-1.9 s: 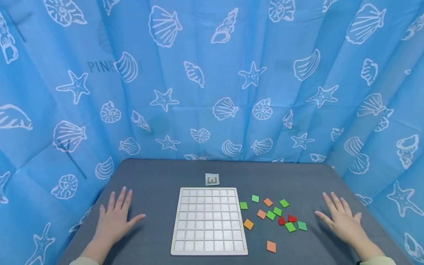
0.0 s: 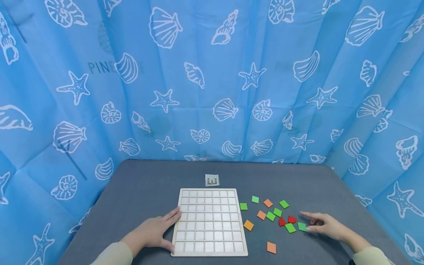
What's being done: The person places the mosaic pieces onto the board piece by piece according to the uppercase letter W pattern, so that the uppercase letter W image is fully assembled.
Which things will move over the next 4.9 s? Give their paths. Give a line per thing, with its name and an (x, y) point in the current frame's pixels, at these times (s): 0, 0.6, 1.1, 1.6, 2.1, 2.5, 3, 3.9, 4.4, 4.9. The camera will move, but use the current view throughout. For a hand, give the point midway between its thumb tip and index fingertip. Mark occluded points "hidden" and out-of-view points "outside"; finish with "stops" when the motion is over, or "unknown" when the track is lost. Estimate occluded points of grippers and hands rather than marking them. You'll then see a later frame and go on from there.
teal green square tile: (302, 227) (302, 226) (303, 225) (303, 219) (292, 212) (283, 206) (273, 199) (256, 195) (244, 196) (235, 196)
right hand: (304, 221) (305, 225) (306, 227) (306, 222) (296, 212) (286, 205) (277, 198) (261, 193) (249, 194) (240, 194)

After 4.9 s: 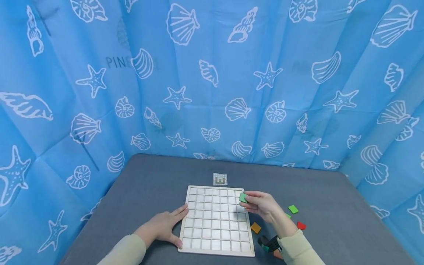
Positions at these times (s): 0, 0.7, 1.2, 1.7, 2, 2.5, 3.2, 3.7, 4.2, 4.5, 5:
teal green square tile: (243, 197) (233, 198) (224, 199) (215, 202) (208, 203) (202, 204) stops
right hand: (249, 195) (239, 197) (231, 198) (220, 201) (213, 201) (207, 202) (205, 204) (206, 203) (228, 195) (247, 195) (267, 205)

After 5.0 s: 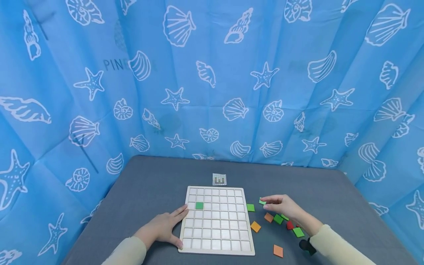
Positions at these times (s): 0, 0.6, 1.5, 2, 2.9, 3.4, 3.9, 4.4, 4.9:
salmon orange square tile: (268, 217) (268, 217) (270, 218) (269, 217) (254, 206) (243, 204) (232, 202) (221, 204) (212, 206)
right hand: (266, 204) (272, 216) (273, 219) (276, 217) (259, 205) (248, 204) (237, 200) (226, 202) (217, 204)

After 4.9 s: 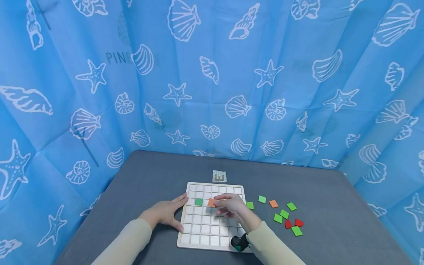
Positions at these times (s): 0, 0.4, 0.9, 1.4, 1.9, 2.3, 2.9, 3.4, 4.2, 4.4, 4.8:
salmon orange square tile: (212, 203) (206, 207) (201, 209) (200, 209) stops
right hand: (217, 201) (210, 205) (206, 206) (205, 207) (204, 208) (203, 209) (217, 203) (246, 194) (257, 202) (255, 204) (254, 205)

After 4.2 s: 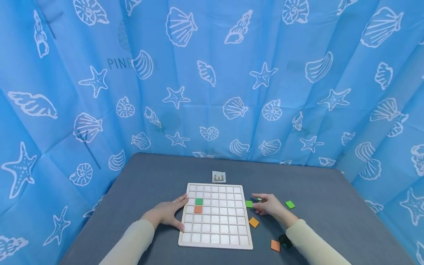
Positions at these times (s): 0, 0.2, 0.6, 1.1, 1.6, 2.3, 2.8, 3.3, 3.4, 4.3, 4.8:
lime green square tile: (249, 204) (249, 204) (249, 204) (251, 205) (251, 202) (238, 198) (223, 203) (215, 207) (213, 209) (202, 217) (198, 218)
right hand: (256, 201) (254, 202) (253, 204) (255, 207) (255, 202) (243, 198) (229, 202) (220, 207) (218, 208) (206, 215) (204, 216)

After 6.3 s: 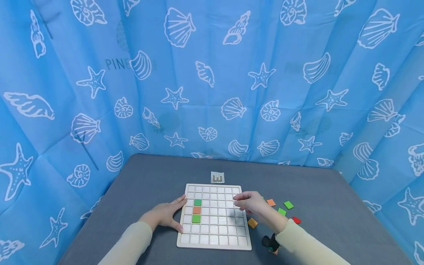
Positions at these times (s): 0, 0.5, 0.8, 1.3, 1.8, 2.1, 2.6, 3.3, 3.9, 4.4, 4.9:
red heart tile: (285, 222) (285, 222) (285, 222) (285, 222) (285, 222) (285, 222) (286, 222) (283, 221) (278, 211) (267, 207) (256, 208)
right hand: (238, 202) (258, 195) (269, 196) (285, 199) (293, 212) (291, 220) (290, 221) (289, 223) (283, 210) (271, 203) (258, 205)

